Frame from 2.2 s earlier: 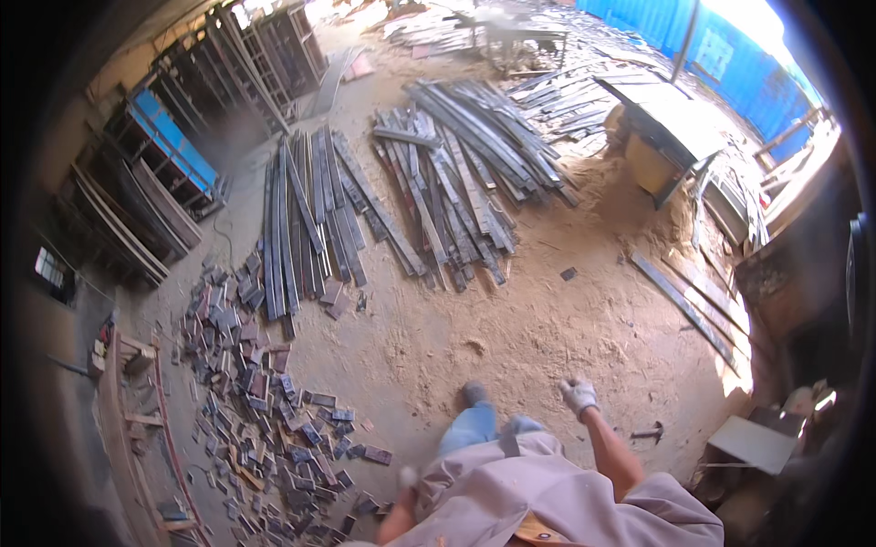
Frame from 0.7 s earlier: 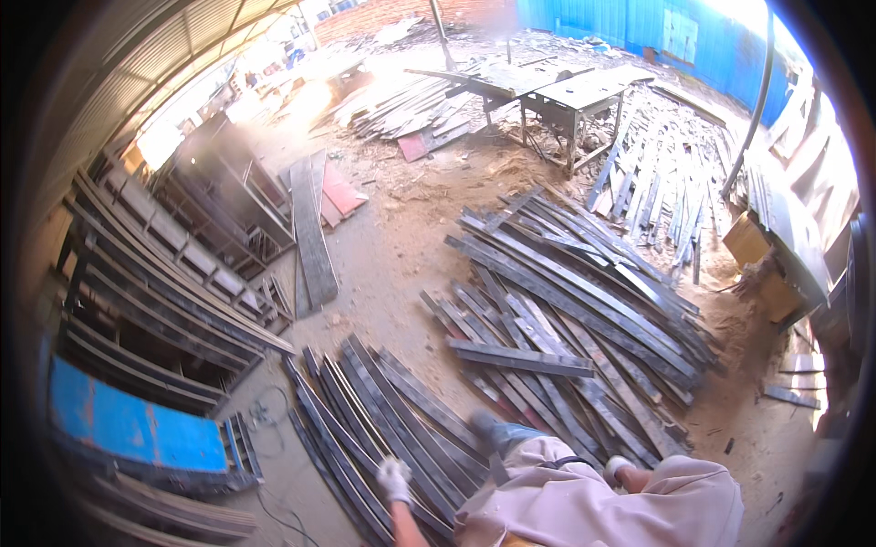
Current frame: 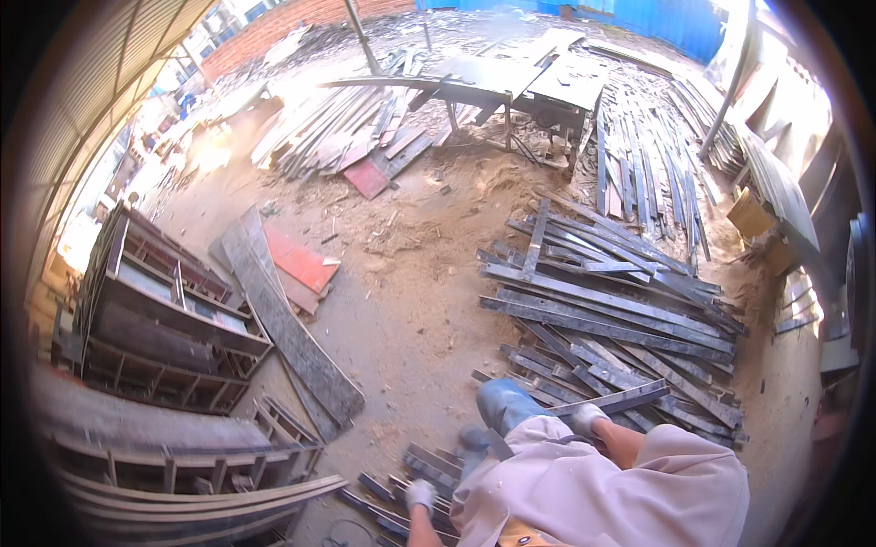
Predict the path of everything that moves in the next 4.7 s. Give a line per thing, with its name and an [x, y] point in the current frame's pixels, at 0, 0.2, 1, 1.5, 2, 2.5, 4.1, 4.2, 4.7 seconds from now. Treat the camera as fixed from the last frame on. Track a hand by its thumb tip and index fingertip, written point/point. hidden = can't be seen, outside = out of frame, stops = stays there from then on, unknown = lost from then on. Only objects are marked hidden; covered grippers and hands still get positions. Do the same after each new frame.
left hand: [430, 478]/[433, 479] [317, 399]/[316, 399] [325, 271]/[326, 274] [353, 119]/[354, 119] [417, 94]/[424, 82] [422, 103]/[434, 95] [421, 97]/[424, 99] stops
right hand: [573, 421]/[577, 420] [582, 440]/[579, 436] [405, 154]/[394, 167] [441, 120]/[421, 128] [429, 127]/[428, 126] [436, 132]/[431, 126] [423, 120]/[428, 126] stops

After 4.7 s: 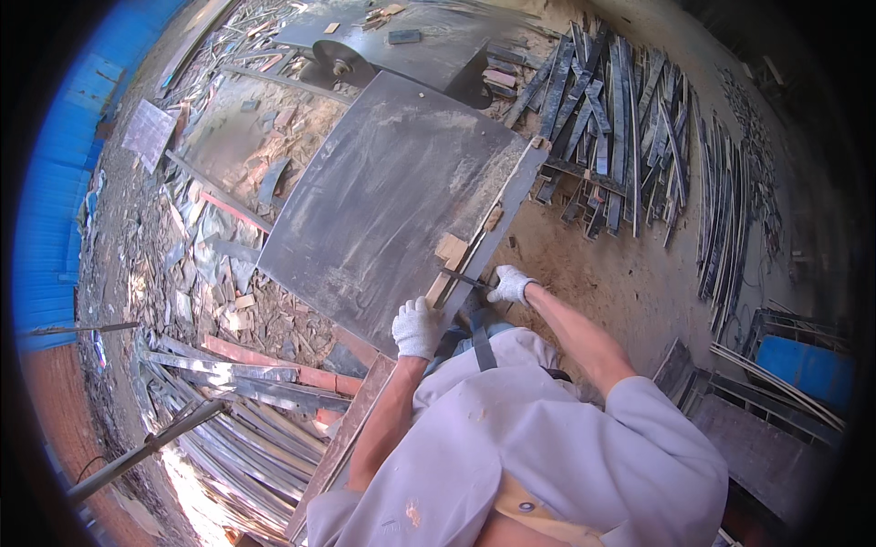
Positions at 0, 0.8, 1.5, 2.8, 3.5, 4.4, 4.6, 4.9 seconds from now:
black metal clamp: [465, 279] [445, 279] [437, 285] [349, 212] stops
light wooden stop block: [443, 275] [436, 270] [435, 270] [326, 268] stops
dark mottled plywood strip: [584, 175] [584, 175] [584, 175] [584, 175] [580, 165] [536, 102] [532, 99] [525, 103]
left hand: [438, 312]/[426, 304] [426, 304]/[414, 291] [431, 307]/[417, 283] [478, 186]/[452, 189] [483, 185]/[461, 200] [489, 176]/[462, 175] [494, 164]/[464, 165] [485, 145]/[457, 142]
right hand: [489, 298]/[494, 284] [478, 298]/[480, 291] [478, 309]/[477, 300] [596, 217]/[605, 202] [591, 189]/[589, 195] [577, 71]/[559, 63] [566, 66]/[546, 59] [561, 63]/[543, 56]

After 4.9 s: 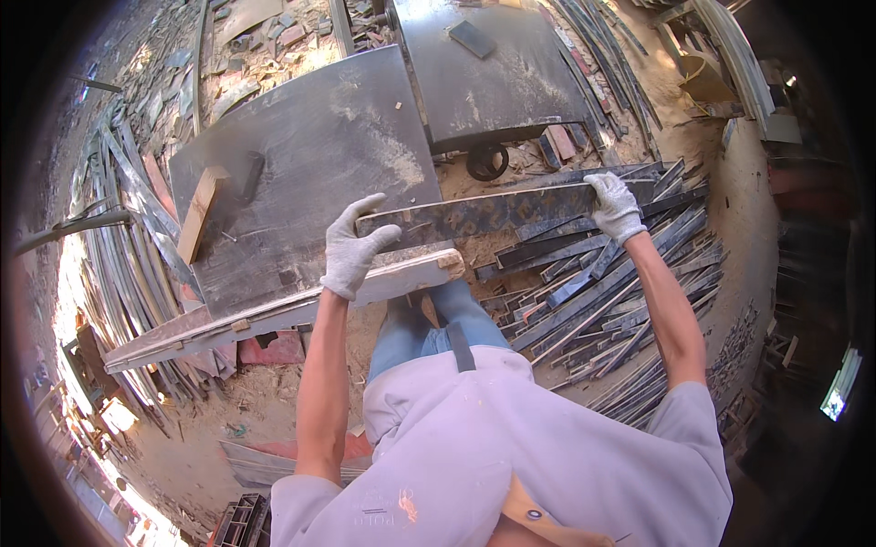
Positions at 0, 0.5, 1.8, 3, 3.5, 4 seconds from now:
dark mottled plywood strip: [500, 212] [466, 214] [437, 217] [430, 198] [467, 194] [440, 218]
left hand: [395, 228]/[378, 197] [362, 92]/[416, 89] [371, 78]/[390, 48] [350, 36]/[361, 33] [388, 137]/[390, 152] [369, 187]/[365, 193]
right hand: [599, 200]/[587, 177] [503, 226]/[505, 197] [421, 157]/[455, 179] [443, 214]/[461, 164] [486, 251]/[489, 243] [480, 282]/[481, 247]

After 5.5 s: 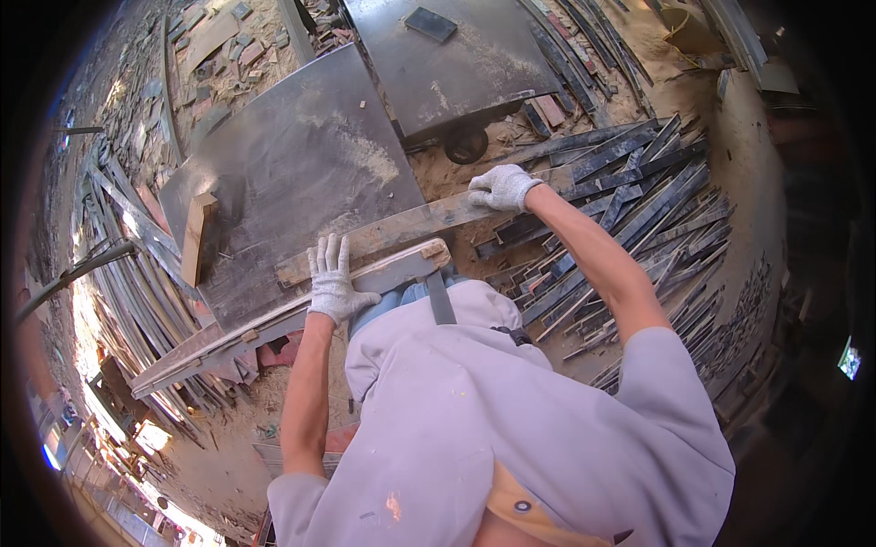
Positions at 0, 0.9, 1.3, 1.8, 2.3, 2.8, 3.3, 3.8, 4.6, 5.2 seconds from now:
dark mottled plywood strip: [424, 220] [367, 98] [290, 60] [317, 96] [324, 181] [336, 180] [430, 141] [425, 127] [360, 143] [372, 142]
sliding saw table with fence: [292, 185] [259, 82] [251, 43] [261, 76] [267, 119] [263, 118] [263, 118] [261, 123] [257, 125] [268, 119]
short plywood offcut: hidden hidden [401, 17] [480, 86] hidden hidden hidden hidden hidden hidden
short plywood piece: hidden hidden hidden hidden hidden hidden hidden hidden [443, 103] [416, 123]
left hand: [376, 299]/[343, 236] [311, 164]/[298, 115] [285, 96]/[276, 55] [298, 144]/[289, 96] [341, 223]/[324, 175] [344, 223]/[325, 171] [375, 215]/[354, 161] [368, 196]/[352, 146] [370, 188]/[339, 130] [370, 190]/[347, 132]
right hand: [472, 198]/[474, 190] [465, 80]/[444, 48] [432, 27]/[431, 3] [469, 62]/[474, 87] [403, 113]/[417, 88] [406, 152]/[406, 141] [514, 108]/[504, 100] [515, 115]/[500, 85] [503, 113]/[498, 78] [455, 127]/[438, 98]

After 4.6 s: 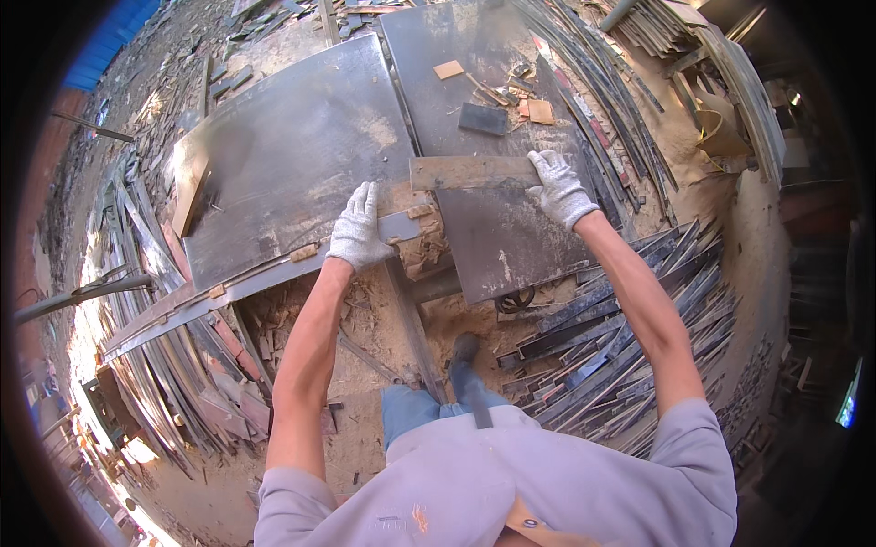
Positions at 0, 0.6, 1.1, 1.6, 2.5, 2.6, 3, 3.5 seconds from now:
dark mottled plywood strip: [390, 198] [402, 199] [384, 185] [404, 203] [399, 178] [429, 193] [465, 271] [566, 390]
sliding saw table with fence: [294, 157] [306, 153] [292, 146] [303, 145] [318, 151] stops
short plywood piece: [475, 172] [447, 188] [459, 166] [473, 112] [443, 163] [448, 196] hidden hidden
small dark rectangular block: [483, 119] [483, 119] [483, 119] [476, 116] [456, 148] hidden hidden hidden
left hand: [392, 245]/[372, 181] [392, 247]/[380, 184] [381, 234]/[366, 173] [398, 257]/[383, 191] [386, 180]/[389, 182] [412, 193]/[413, 185] [454, 308]/[457, 283] [444, 316]/[442, 295]
right hand: [532, 189]/[531, 153] [483, 199]/[471, 166] [482, 170]/[480, 155] [500, 127]/[498, 120] [437, 173]/[453, 175] [440, 196]/[442, 200] [478, 284]/[483, 278] [565, 389]/[563, 391]

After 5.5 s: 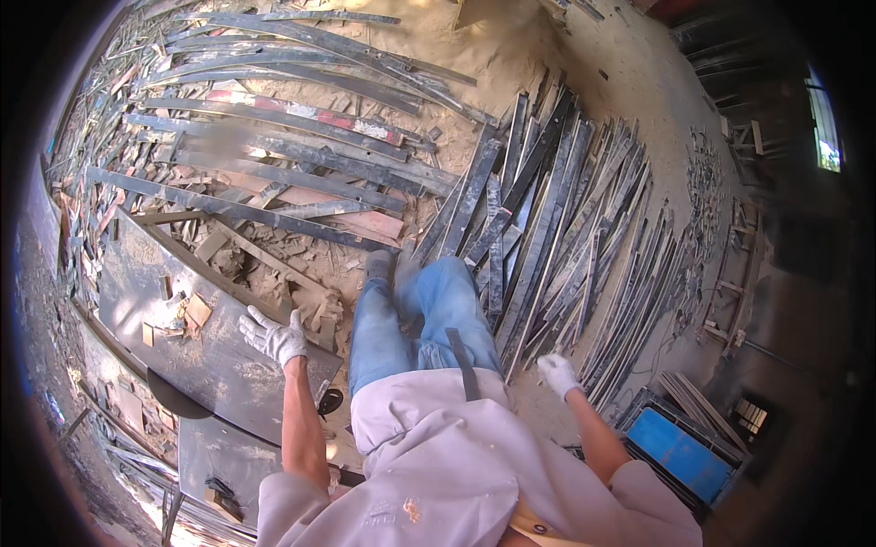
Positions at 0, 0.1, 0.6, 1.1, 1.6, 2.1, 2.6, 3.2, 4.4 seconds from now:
long dusty gray plank: [342, 148] [342, 148] [342, 148] [342, 148] [342, 148] [342, 148] [336, 169] [319, 151] [305, 165]
left hand: [296, 313]/[249, 307] [285, 316]/[245, 304] [284, 321]/[253, 302] [281, 343]/[250, 322] [265, 348]/[237, 313] [256, 350]/[230, 315] [444, 204]/[444, 208] [416, 186]/[415, 191] [388, 158]/[373, 168]
right hand: [537, 359]/[538, 365] [551, 414]/[554, 413] [579, 171]/[586, 173] [545, 112]/[548, 109] [495, 73]/[497, 74] [460, 107]/[464, 105] [442, 186]/[447, 174] [413, 168]/[419, 163] [394, 91]/[389, 86]

